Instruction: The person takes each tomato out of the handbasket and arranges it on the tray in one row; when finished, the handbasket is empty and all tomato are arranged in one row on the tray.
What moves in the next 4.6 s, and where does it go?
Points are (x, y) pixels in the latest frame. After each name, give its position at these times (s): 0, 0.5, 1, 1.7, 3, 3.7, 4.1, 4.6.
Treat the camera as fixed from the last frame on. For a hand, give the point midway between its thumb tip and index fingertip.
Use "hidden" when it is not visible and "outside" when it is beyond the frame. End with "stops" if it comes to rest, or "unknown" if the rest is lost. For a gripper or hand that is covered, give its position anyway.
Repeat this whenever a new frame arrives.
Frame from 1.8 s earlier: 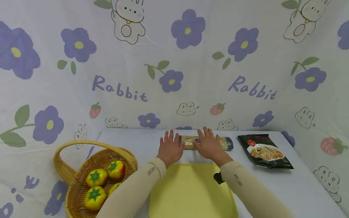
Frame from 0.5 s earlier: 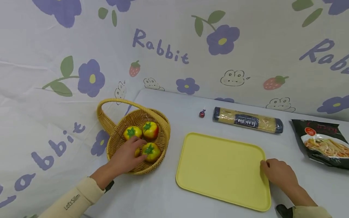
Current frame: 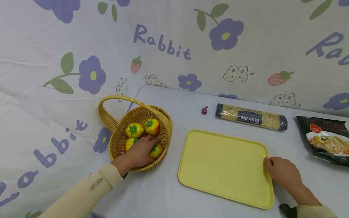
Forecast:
yellow-red tomato: (155, 150) (157, 155) (228, 157) (248, 154) (254, 156) stops
left hand: (163, 146) (166, 154) (231, 155) (251, 152) (251, 147) (164, 134) (159, 127) (164, 128)

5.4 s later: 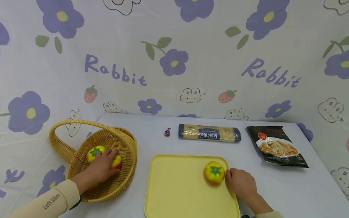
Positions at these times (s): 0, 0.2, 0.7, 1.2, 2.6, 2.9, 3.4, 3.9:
yellow-red tomato: (113, 161) (114, 163) (119, 172) (173, 174) (198, 168) (200, 169) (197, 168) (197, 167)
left hand: (127, 155) (128, 158) (134, 169) (182, 171) (204, 164) (206, 165) (204, 161) (182, 165)

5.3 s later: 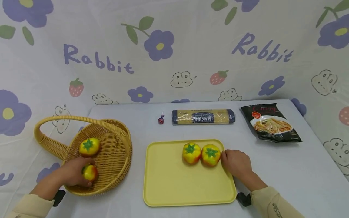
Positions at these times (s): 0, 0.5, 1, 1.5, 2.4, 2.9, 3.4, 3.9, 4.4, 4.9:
yellow-red tomato: (89, 173) (126, 181) (163, 146) (175, 153) stops
yellow-red tomato: (90, 147) (90, 147) (90, 147) (90, 147) (90, 147) (90, 147) (90, 147) (91, 145) (91, 155) (124, 177)
left hand: (105, 167) (140, 177) (172, 144) (182, 149) (185, 148) (139, 142) (99, 133) (104, 140) (106, 150) (139, 171)

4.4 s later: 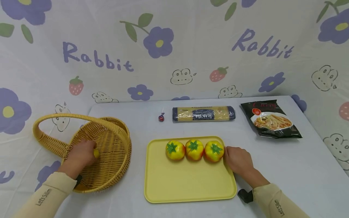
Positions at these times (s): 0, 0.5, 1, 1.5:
yellow-red tomato: (93, 153) (126, 174) (151, 148) (159, 150)
left hand: (107, 148) (140, 168) (160, 144) (166, 145)

